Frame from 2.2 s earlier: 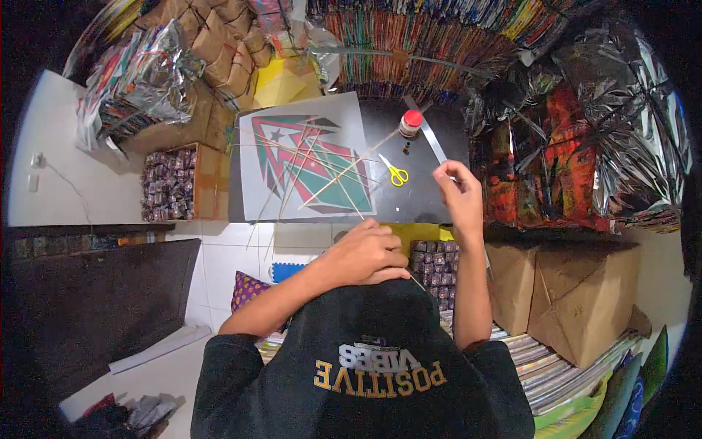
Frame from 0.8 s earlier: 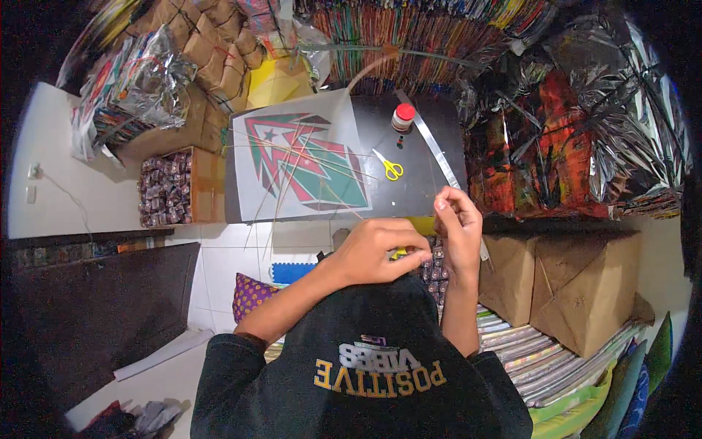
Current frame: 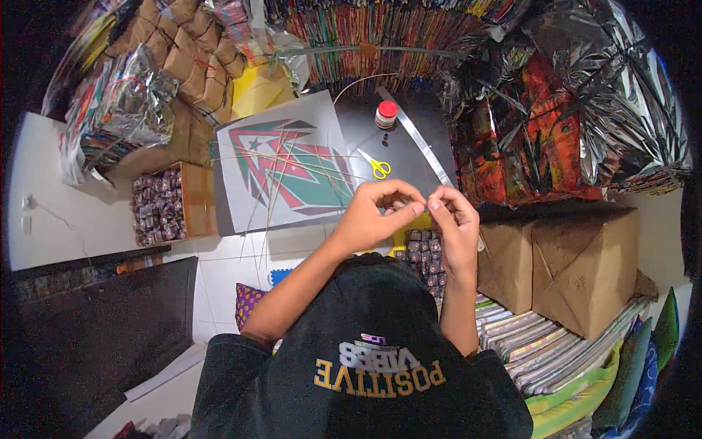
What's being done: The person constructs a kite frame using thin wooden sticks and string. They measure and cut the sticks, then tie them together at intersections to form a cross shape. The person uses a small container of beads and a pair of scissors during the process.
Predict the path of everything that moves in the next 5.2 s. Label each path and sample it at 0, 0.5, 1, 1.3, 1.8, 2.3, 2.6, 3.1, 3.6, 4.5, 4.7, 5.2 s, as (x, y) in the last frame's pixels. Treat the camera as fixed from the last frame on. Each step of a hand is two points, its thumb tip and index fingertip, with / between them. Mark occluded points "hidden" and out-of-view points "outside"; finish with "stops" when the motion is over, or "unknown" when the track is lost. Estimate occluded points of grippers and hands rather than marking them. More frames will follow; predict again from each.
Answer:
cross-shaped bamboo kite frame with string: (331, 115) (312, 115) (312, 117) (317, 121) (332, 114) (331, 113) (329, 116) (333, 114) (338, 123) (326, 109) (318, 112) (317, 115)
left hand: (417, 210)/(418, 203) (419, 200)/(423, 188) (420, 201)/(423, 194) (420, 199)/(419, 197) (420, 207)/(414, 209) (418, 204)/(415, 205) (415, 202)/(413, 202) (416, 206)/(412, 206) (415, 209)/(413, 206) (412, 199)/(412, 192) stops

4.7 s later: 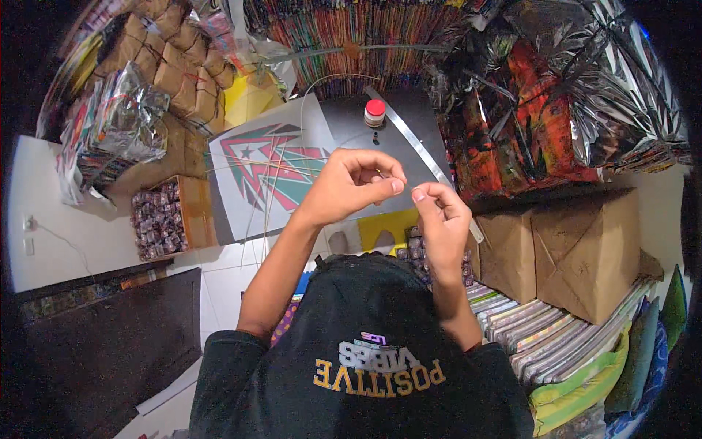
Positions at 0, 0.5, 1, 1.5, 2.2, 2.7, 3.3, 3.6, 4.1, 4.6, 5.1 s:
cross-shaped bamboo kite frame with string: (302, 115) (300, 119) (289, 108) (267, 105) (291, 111) (286, 112) (293, 113) (295, 113) (300, 115) (304, 117) (295, 113)
left hand: (401, 186)/(401, 182) (404, 190)/(403, 184) (410, 201)/(409, 192) (410, 206)/(415, 195) (408, 203)/(409, 195) (405, 199)/(407, 190) (401, 194)/(404, 185) (403, 201)/(407, 186) (398, 196)/(402, 184) (398, 187)/(399, 180) (401, 190)/(404, 184)
right hand: (416, 192)/(415, 190) (415, 193)/(410, 188) (421, 195)/(418, 197) (421, 199)/(418, 202) (417, 202)/(417, 205) (416, 202)/(416, 204) (416, 198)/(412, 197) (415, 197)/(407, 193) (418, 196)/(411, 192) stops

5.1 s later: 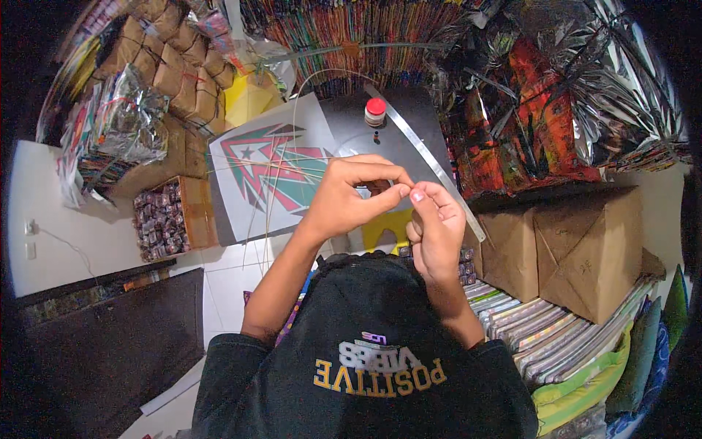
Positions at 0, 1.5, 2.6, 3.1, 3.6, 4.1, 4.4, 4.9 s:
cross-shaped bamboo kite frame with string: (294, 115) (264, 108) (248, 100) (251, 103) (244, 98) (254, 98) (257, 96) (275, 99)
left hand: (401, 192)/(404, 185) (407, 198)/(414, 185) (403, 218)/(415, 201) (402, 221)/(409, 212) (401, 220)/(410, 206) (401, 220)/(407, 211) (400, 218)/(404, 209) (397, 215)/(400, 207)
right hand: (416, 190)/(412, 190) (426, 195)/(420, 190) (413, 214)/(409, 208) (410, 219)/(409, 212) (414, 219)/(406, 212) (412, 221)/(407, 216) (412, 219)/(408, 215) (414, 215)/(410, 213)

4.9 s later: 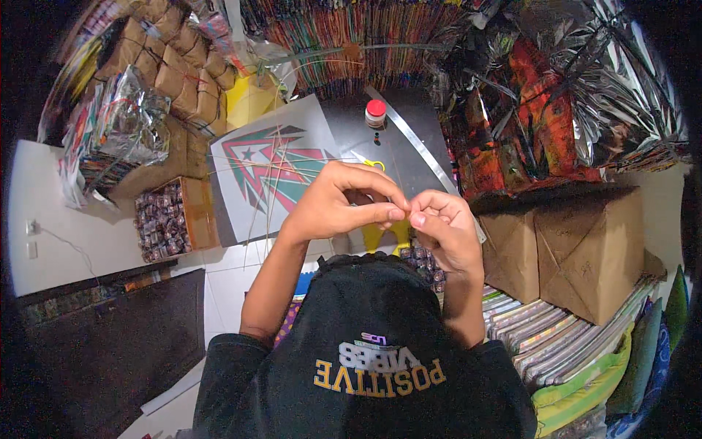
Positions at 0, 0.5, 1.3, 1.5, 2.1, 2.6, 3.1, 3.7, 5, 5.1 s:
cross-shaped bamboo kite frame with string: (274, 101) (273, 101) (286, 118) (282, 131) (351, 209) (373, 222) (381, 222) (385, 226) (368, 228) (369, 228)
left hand: (396, 216)/(400, 208) (395, 210)/(400, 202) (416, 209)/(433, 181) (415, 211)/(433, 185) (269, 191)/(263, 193) (285, 196)/(284, 188) (291, 205)/(287, 199) (296, 214)/(271, 198) (299, 202)/(283, 142) (302, 201)/(287, 140)
right hand: (413, 216)/(410, 215) (421, 201)/(413, 202) (432, 204)/(428, 199) (455, 199)/(452, 193) (514, 200)/(511, 193) (515, 205)/(511, 195) (496, 206)/(512, 198) (466, 199)/(490, 184) (426, 207)/(442, 154) (425, 207)/(441, 153)

